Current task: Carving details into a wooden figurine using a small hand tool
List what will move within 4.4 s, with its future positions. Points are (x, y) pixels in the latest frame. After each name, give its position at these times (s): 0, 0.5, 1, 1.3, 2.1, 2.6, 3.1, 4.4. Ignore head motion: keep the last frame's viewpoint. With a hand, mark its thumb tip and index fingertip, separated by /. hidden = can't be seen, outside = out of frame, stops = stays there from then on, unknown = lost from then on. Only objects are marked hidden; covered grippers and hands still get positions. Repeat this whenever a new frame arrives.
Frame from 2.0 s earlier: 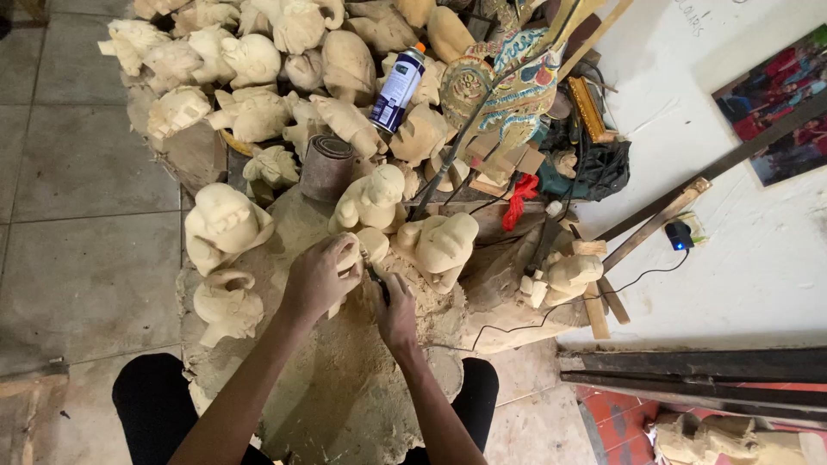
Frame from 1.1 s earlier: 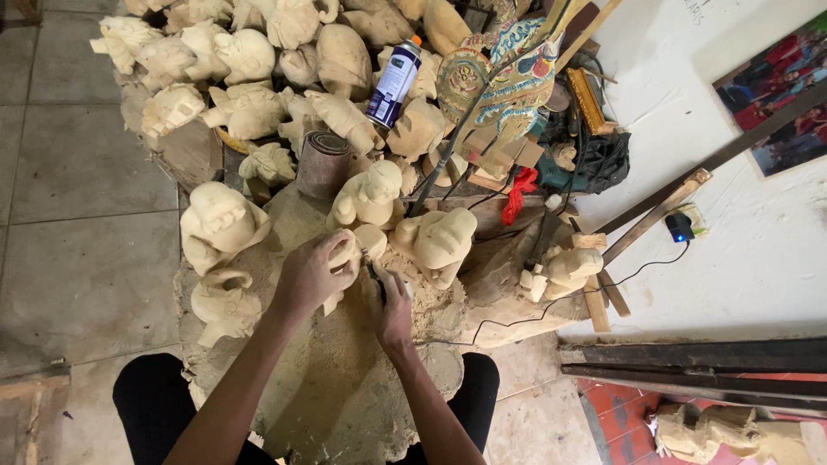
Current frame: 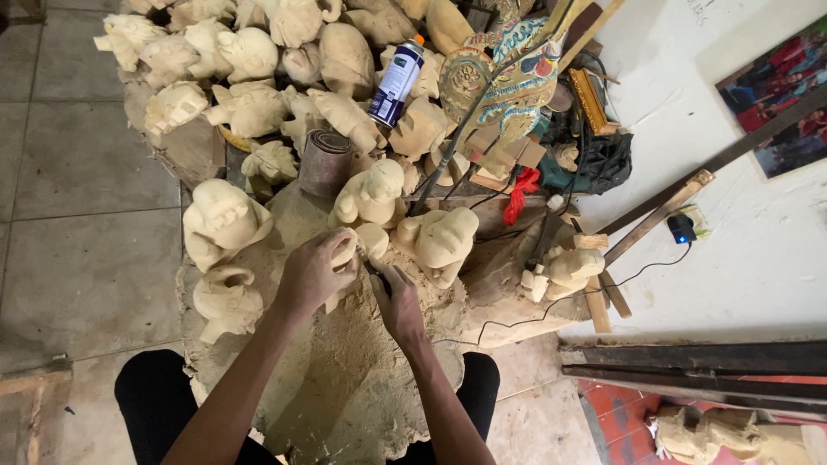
right hand: (369, 281)/(368, 266) (367, 286)/(365, 276) (367, 283)/(367, 274) (371, 283)/(372, 273) (368, 287)/(366, 278) (367, 288)/(368, 283) (369, 285)/(371, 276) (371, 286)/(371, 277)

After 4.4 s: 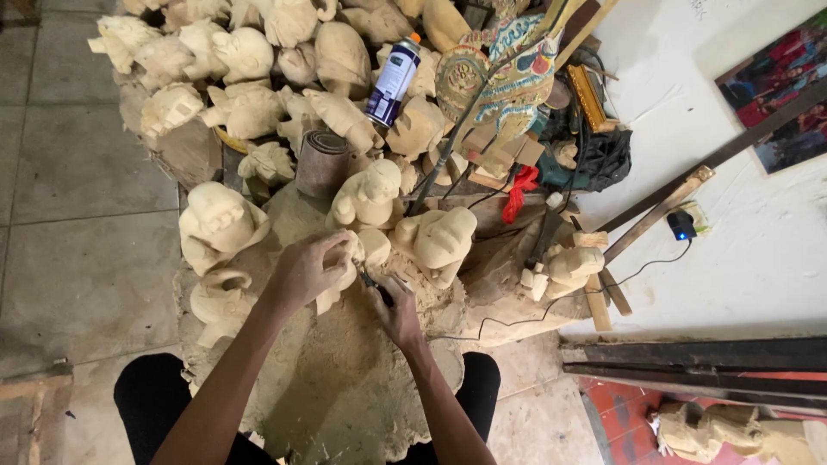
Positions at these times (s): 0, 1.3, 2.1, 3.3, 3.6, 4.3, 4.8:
black corded rotary carving tool: (379, 289) (378, 289) (375, 293) (374, 293) (371, 297) (392, 295) (404, 288)
right hand: (368, 290)/(368, 280) (370, 288)/(368, 275) (367, 296)/(366, 282) (367, 293)/(366, 277) (365, 298)/(361, 282) (385, 295)/(384, 280) (392, 289)/(395, 275)

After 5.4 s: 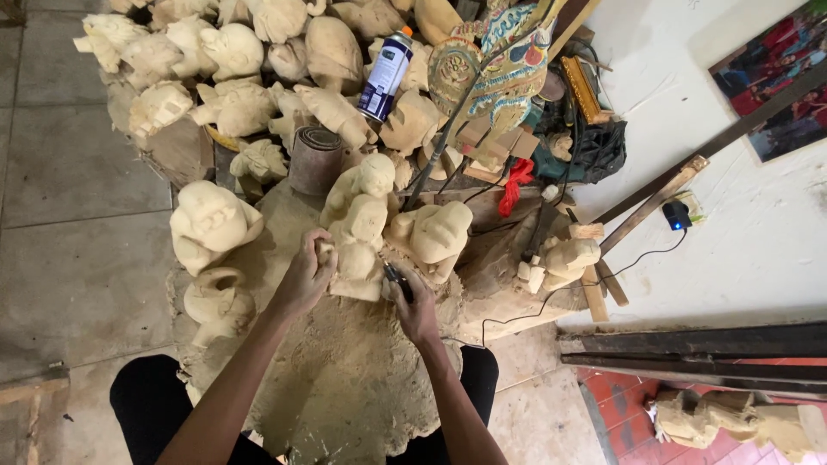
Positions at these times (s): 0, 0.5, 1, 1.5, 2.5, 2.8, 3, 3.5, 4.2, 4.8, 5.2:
black corded rotary carving tool: (399, 282) (392, 280) (383, 285) (382, 284) (376, 272) (378, 274) (380, 275) (379, 281) (375, 274) (385, 272) (397, 253)
left hand: (333, 257)/(330, 240) (367, 282)/(344, 214) (364, 283)/(341, 211) (361, 283)/(333, 221) (345, 286)/(344, 219) (341, 285)/(339, 217) (342, 285)/(341, 218) (356, 280)/(338, 220) (365, 276)/(336, 228) stops
right hand: (387, 289)/(389, 270) (386, 281)/(386, 270) (379, 289)/(378, 270) (376, 290)/(376, 270) (372, 275)/(369, 260) (373, 278)/(372, 262) (374, 277)/(374, 263) (371, 284)/(369, 268) (369, 281)/(366, 265) (378, 275)/(378, 259) (392, 258)/(392, 239)

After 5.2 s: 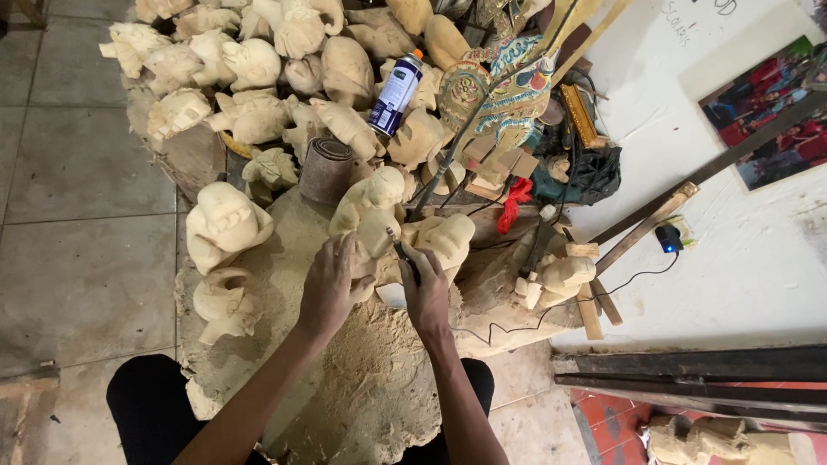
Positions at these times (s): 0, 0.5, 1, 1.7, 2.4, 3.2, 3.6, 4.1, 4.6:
black corded rotary carving tool: (404, 257) (404, 260) (407, 263) (409, 271) (403, 267) (406, 265) (400, 271) stops
left hand: (374, 276)/(352, 231) (373, 280)/(351, 232) (358, 293)/(349, 221) (383, 273)/(351, 231) stops
right hand: (400, 261)/(400, 244) (398, 262)/(399, 245) (402, 266)/(405, 247) (399, 274)/(400, 254) (397, 270)/(395, 258) (397, 268)/(396, 258) (388, 276)/(388, 263) (386, 270)/(387, 262) (391, 276)/(390, 264)

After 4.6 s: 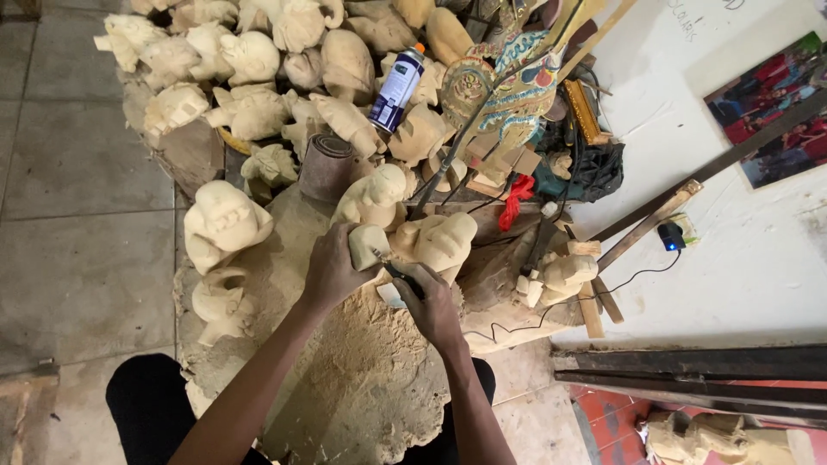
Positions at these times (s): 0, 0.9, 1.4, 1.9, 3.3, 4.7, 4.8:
black corded rotary carving tool: (399, 275) (403, 262) (405, 264) stops
left hand: (381, 268)/(357, 227) (382, 269)/(358, 227) (381, 269)/(357, 228) (377, 278)/(353, 238) (382, 271)/(377, 213) stops
right hand: (390, 278)/(389, 265) (389, 269)/(390, 260) (395, 268)/(393, 252) (411, 274)/(412, 254) (399, 269)/(403, 253) stops

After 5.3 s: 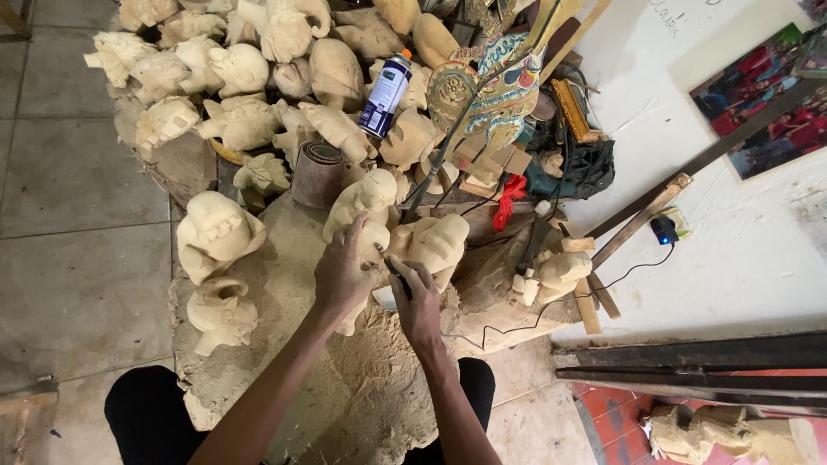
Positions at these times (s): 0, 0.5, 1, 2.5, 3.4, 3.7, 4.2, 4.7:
black corded rotary carving tool: (395, 274) (398, 277) (392, 279) (393, 264) (395, 257) (392, 259) (397, 256) (398, 263)
right hand: (389, 276)/(390, 262) (392, 279)/(391, 264) (386, 282)/(386, 267) (384, 268)/(382, 250) (387, 263)/(385, 247) (384, 264)/(382, 248) (391, 258)/(389, 245) (389, 267)/(386, 251)

